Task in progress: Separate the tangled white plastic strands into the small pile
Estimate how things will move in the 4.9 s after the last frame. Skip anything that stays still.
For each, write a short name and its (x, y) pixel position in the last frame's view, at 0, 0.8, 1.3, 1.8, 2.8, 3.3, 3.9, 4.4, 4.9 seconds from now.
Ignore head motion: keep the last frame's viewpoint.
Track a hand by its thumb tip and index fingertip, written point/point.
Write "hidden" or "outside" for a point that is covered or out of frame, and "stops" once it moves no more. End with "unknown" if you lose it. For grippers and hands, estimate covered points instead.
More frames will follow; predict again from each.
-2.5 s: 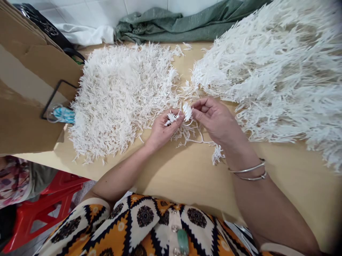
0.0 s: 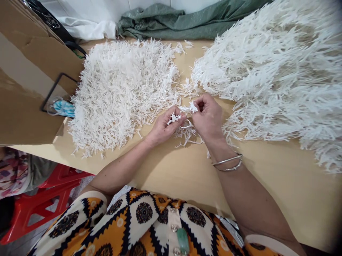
branched white plastic strand cluster: (186, 124) (187, 125) (183, 123) (182, 123) (185, 125) (184, 124) (183, 123) (182, 124) (188, 131)
left hand: (188, 117)/(181, 121) (184, 113)/(183, 116) (180, 109)/(177, 110) (180, 109)/(178, 109) (185, 111)/(181, 117) (183, 111)/(179, 112) (183, 110)/(178, 113) (183, 110)/(179, 113) (196, 124)/(188, 124)
right hand: (192, 106)/(195, 109) (192, 105)/(193, 102) (194, 101)/(192, 99) (184, 111)/(189, 109) (195, 103)/(199, 101) (183, 109)/(186, 113) (185, 107)/(184, 107) (184, 108)/(191, 110) (199, 98)/(205, 101)

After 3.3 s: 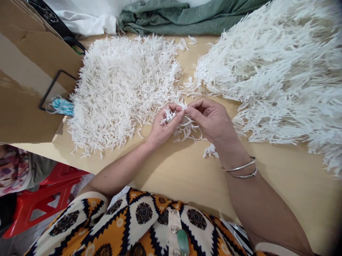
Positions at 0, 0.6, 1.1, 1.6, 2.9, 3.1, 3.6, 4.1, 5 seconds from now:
branched white plastic strand cluster: (185, 124) (185, 124) (184, 125) (190, 133) (188, 132) (187, 132) (188, 136) (187, 137) (188, 128)
left hand: (186, 111)/(181, 113) (185, 111)/(180, 114) (186, 110)/(181, 113) (199, 126)/(190, 124) (193, 115)/(185, 117) (197, 122)/(188, 124) (194, 122)/(191, 122) (199, 125)/(190, 130) (178, 109)/(183, 96)
right hand: (185, 109)/(188, 113) (187, 107)/(186, 107) (186, 108)/(194, 110) (201, 98)/(209, 101) (186, 108)/(194, 107) (197, 100)/(204, 103) (199, 100)/(202, 94) (195, 100)/(198, 106) (202, 96)/(198, 99)

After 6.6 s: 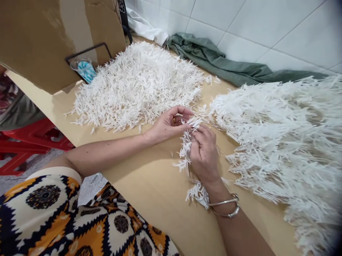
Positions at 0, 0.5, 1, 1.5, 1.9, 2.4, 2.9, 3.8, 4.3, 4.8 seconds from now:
branched white plastic strand cluster: (188, 151) (190, 152) (190, 158) (193, 157) (191, 156) (191, 156) (194, 157) (196, 165) (196, 163) (191, 166)
left hand: (192, 128)/(190, 116) (196, 132)/(192, 120) (198, 137)/(189, 139) (200, 138)/(194, 137) (199, 135)/(191, 135) (199, 139)/(191, 138) (200, 138)/(192, 139) (202, 146)/(192, 145) (203, 142)/(192, 140) (202, 140)/(194, 140)
right hand: (195, 138)/(187, 136) (196, 134)/(197, 132) (198, 134)/(199, 138) (204, 128)/(209, 135) (199, 132)/(199, 133) (200, 133)/(202, 133) (200, 134)/(195, 127) (210, 130)/(209, 134) (212, 128)/(214, 123) (198, 134)/(197, 134)

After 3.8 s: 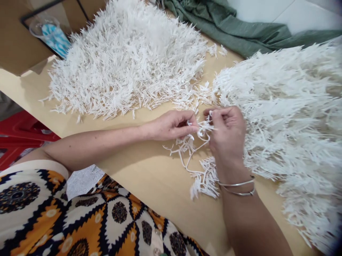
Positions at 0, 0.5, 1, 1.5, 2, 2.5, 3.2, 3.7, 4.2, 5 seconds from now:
branched white plastic strand cluster: (196, 149) (196, 147) (192, 151) (192, 160) (183, 145) (185, 142) (182, 142) (184, 136) (179, 139) (180, 129)
left hand: (204, 129)/(192, 129) (206, 124)/(192, 124) (205, 122)/(194, 123) (203, 129)/(194, 129) (198, 108)/(191, 98) (197, 99)/(194, 102) (196, 106)/(193, 103) (184, 118)/(179, 108) (191, 114)/(184, 113) (198, 119)/(190, 118)
right hand: (212, 111)/(211, 115) (215, 109)/(218, 102) (199, 115)/(198, 116) (214, 108)/(212, 111) (197, 116)/(197, 108) (214, 109)/(217, 105) (202, 113)/(207, 101) (214, 107)/(219, 102) (209, 120)/(202, 111) (201, 114)/(205, 109)

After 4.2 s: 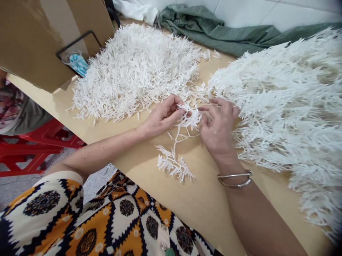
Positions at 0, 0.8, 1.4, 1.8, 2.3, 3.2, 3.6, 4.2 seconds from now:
branched white plastic strand cluster: (180, 135) (179, 125) (181, 126) (181, 124) (178, 124) (179, 125) stops
left hand: (187, 110)/(182, 111) (193, 115)/(188, 115) (195, 124)/(184, 124) (188, 111)/(175, 116) (192, 113)/(181, 115) (190, 111)/(180, 113) (191, 116)/(179, 120) (190, 110)/(181, 114)
right hand: (208, 116)/(200, 109) (197, 110)/(200, 106) (202, 114)/(201, 112) (217, 104)/(210, 97) (195, 114)/(194, 115) (190, 116)/(191, 117) (196, 116)/(199, 121) (190, 115)/(192, 118)

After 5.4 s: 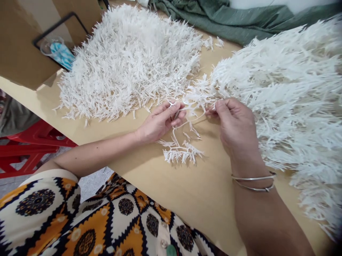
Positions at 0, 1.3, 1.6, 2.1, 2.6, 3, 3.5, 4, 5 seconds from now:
branched white plastic strand cluster: (183, 127) (185, 129) (180, 125) (181, 130) (180, 132) (180, 130) (182, 134) (181, 132) (178, 135)
left hand: (183, 101)/(183, 108) (197, 119)/(188, 121) (184, 100)/(175, 110) (198, 118)/(185, 119) (196, 124)/(182, 125) (195, 119)/(181, 121) (197, 127)/(181, 129) (196, 125)/(181, 123) (197, 132)/(191, 126)
right hand: (215, 102)/(212, 112) (204, 110)/(205, 107) (205, 106)/(200, 103) (194, 111)/(195, 108) (226, 100)/(231, 104) (190, 115)/(191, 114) (226, 98)/(228, 104) (187, 117)/(189, 112) (212, 108)/(208, 101)

